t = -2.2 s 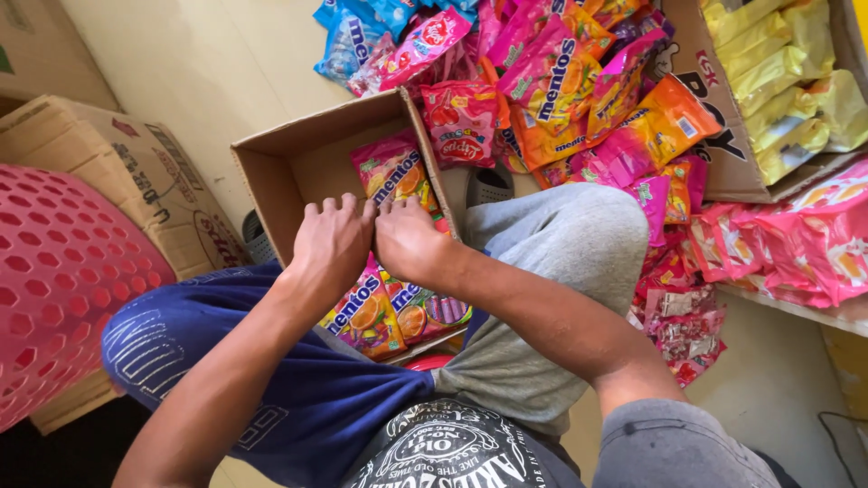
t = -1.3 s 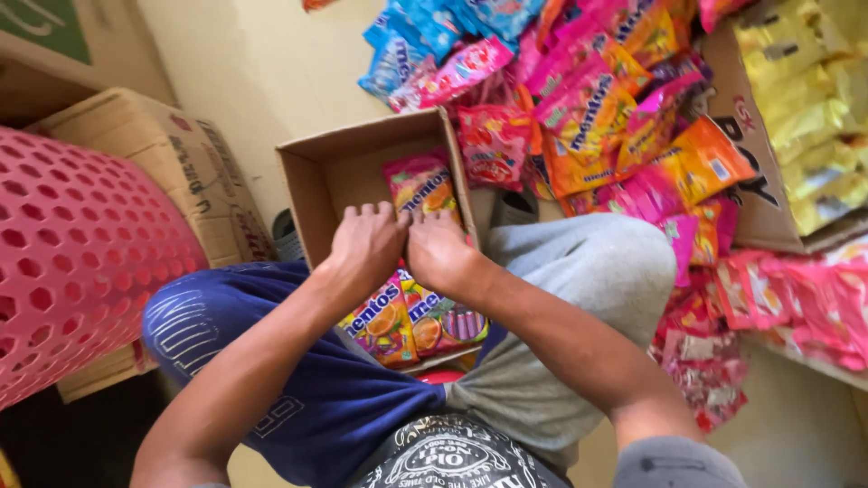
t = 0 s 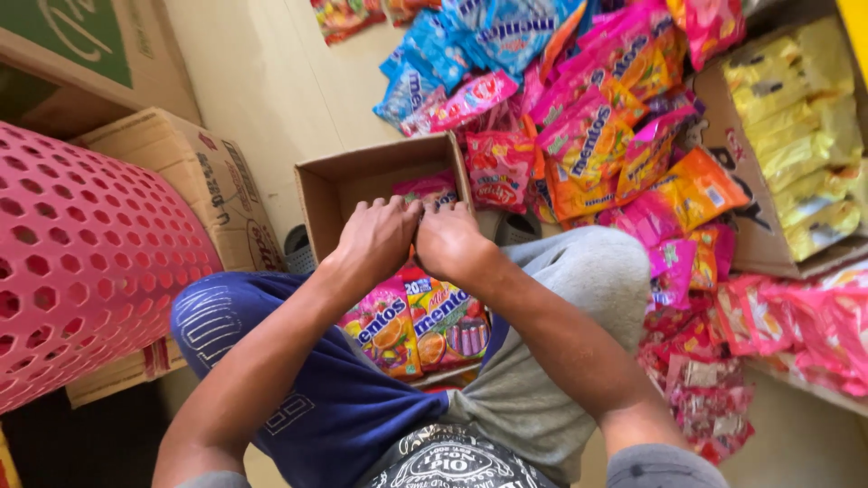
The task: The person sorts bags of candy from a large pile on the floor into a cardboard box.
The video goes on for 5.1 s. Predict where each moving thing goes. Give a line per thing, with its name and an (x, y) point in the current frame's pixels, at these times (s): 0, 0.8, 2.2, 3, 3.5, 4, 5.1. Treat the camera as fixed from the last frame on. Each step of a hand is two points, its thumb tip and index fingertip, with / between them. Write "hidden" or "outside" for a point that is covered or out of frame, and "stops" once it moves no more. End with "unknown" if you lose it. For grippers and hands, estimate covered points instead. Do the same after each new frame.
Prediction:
pink and orange Mentos bag: (669, 271) (669, 271) (669, 271) (705, 361) (726, 427) (689, 428) (309, 231)
left hand: (406, 243)/(412, 209) (417, 236)/(411, 220) (573, 303)/(585, 276) (575, 335)/(572, 308) (594, 313)/(586, 288) (623, 308)/(610, 282) (368, 152)/(368, 139)
right hand: (418, 253)/(428, 225) (428, 251)/(432, 235) (578, 281)/(575, 279) (589, 292)/(591, 295) (599, 332)/(604, 330) (596, 348)/(588, 337) (393, 194)/(407, 179)

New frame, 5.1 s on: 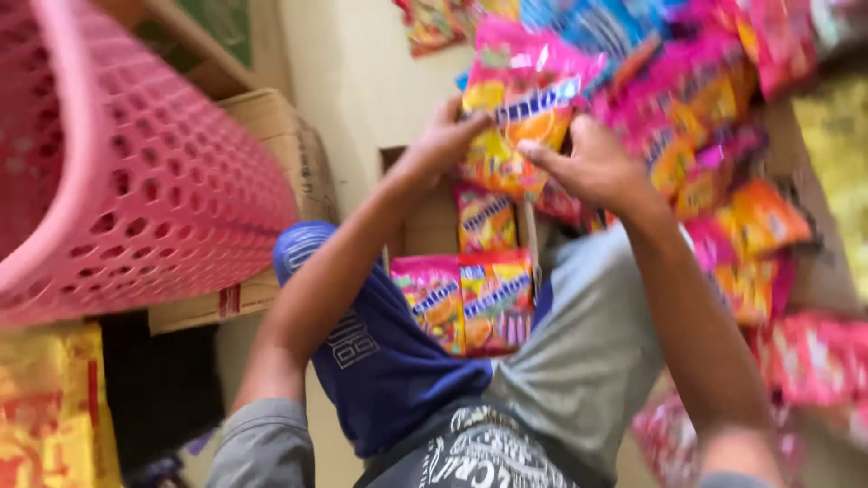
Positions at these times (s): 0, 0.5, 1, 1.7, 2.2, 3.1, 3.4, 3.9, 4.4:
pink and orange Mentos bag: (522, 108) (483, 91) (485, 100) (474, 166) (472, 176) (486, 189) (483, 190) (486, 185) (468, 195)
left hand: (497, 114)/(493, 107) (467, 107)/(446, 99) (466, 106)/(438, 103) (449, 178)/(445, 172) (467, 213)/(443, 180) (466, 215)/(465, 199) (470, 213)/(463, 199) (484, 210)/(475, 175) (497, 215)/(494, 180)
right hand: (531, 140)/(539, 133) (483, 114)/(490, 92) (486, 118)/(491, 110) (481, 172)/(493, 144) (484, 199)/(503, 152) (482, 229)/(488, 220) (478, 226)/(485, 220) (452, 213)/(464, 198) (404, 193)/(409, 184)

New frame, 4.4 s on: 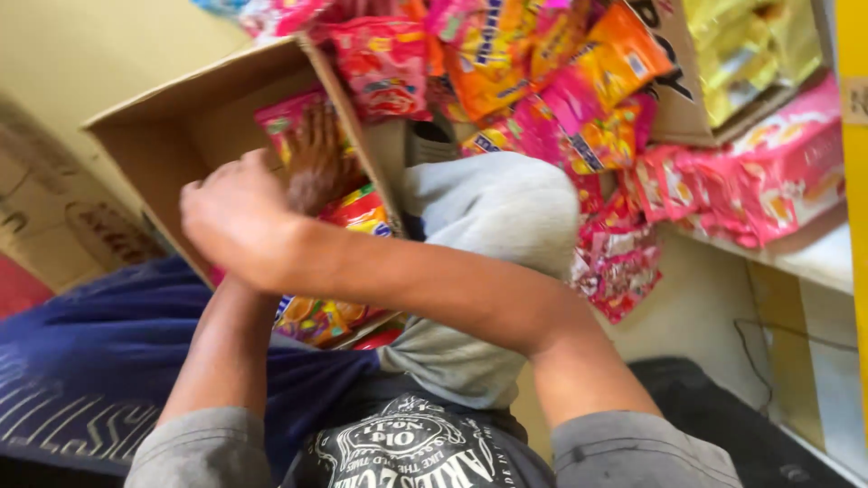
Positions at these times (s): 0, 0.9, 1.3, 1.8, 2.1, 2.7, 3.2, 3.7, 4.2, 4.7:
pink and orange Mentos bag: (604, 68) (604, 68) (604, 68) (604, 68) (604, 68) (604, 68) (602, 108) (609, 128) (572, 122) (610, 102)
left hand: (362, 159)/(341, 111) (363, 150)/(346, 100) (329, 162)/(317, 142) (324, 164)/(325, 133) (315, 169)/(325, 130) (372, 195)/(396, 130) (378, 194)/(396, 154) (569, 122)/(557, 105) (532, 125)/(523, 106) (619, 75)/(624, 44)
right hand: (215, 223)/(216, 201) (203, 253)/(201, 230) (134, 228)/(185, 169) (203, 164)/(220, 152) (286, 100)/(297, 22) (587, 170)/(583, 166) (606, 100)/(617, 104) (566, 135)/(571, 135) (487, 167)/(547, 116) (573, 149)/(583, 129)

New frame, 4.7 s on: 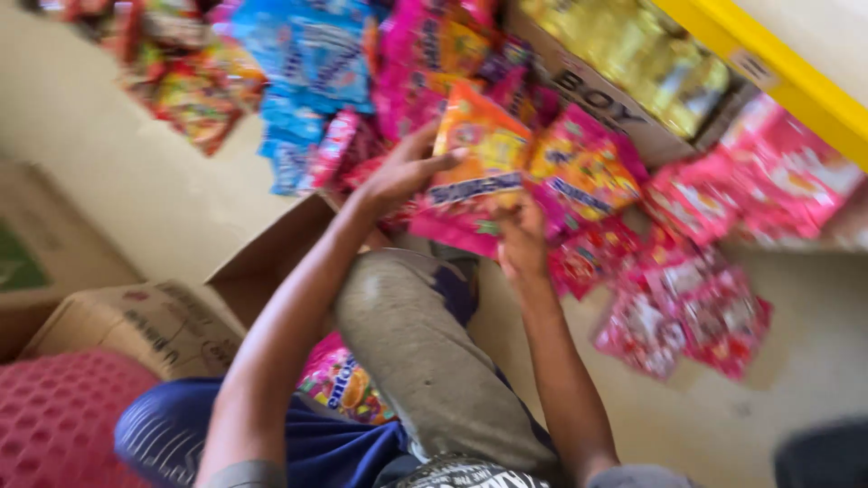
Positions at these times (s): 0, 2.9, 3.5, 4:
pink and orange Mentos bag: (475, 169) (289, 291) (305, 276) (309, 288)
left hand: (460, 153)/(467, 134) (322, 260)/(314, 260) (350, 268)/(345, 263) (373, 291)/(329, 271)
right hand: (489, 208)/(498, 192) (319, 242)/(329, 238) (347, 257)/(356, 205) (299, 272)/(300, 247)

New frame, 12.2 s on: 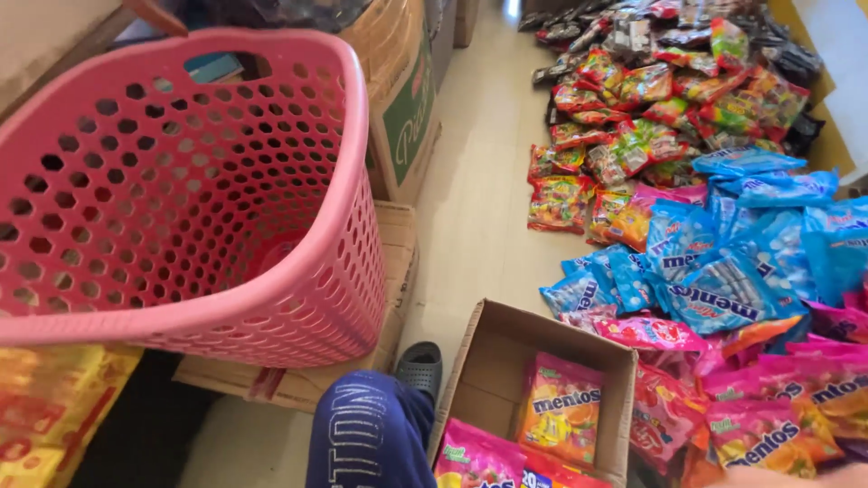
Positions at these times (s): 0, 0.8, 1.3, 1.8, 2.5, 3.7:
pink and orange Mentos bag: (759, 441) (759, 441) (759, 441) (759, 441) (759, 441) (656, 414)

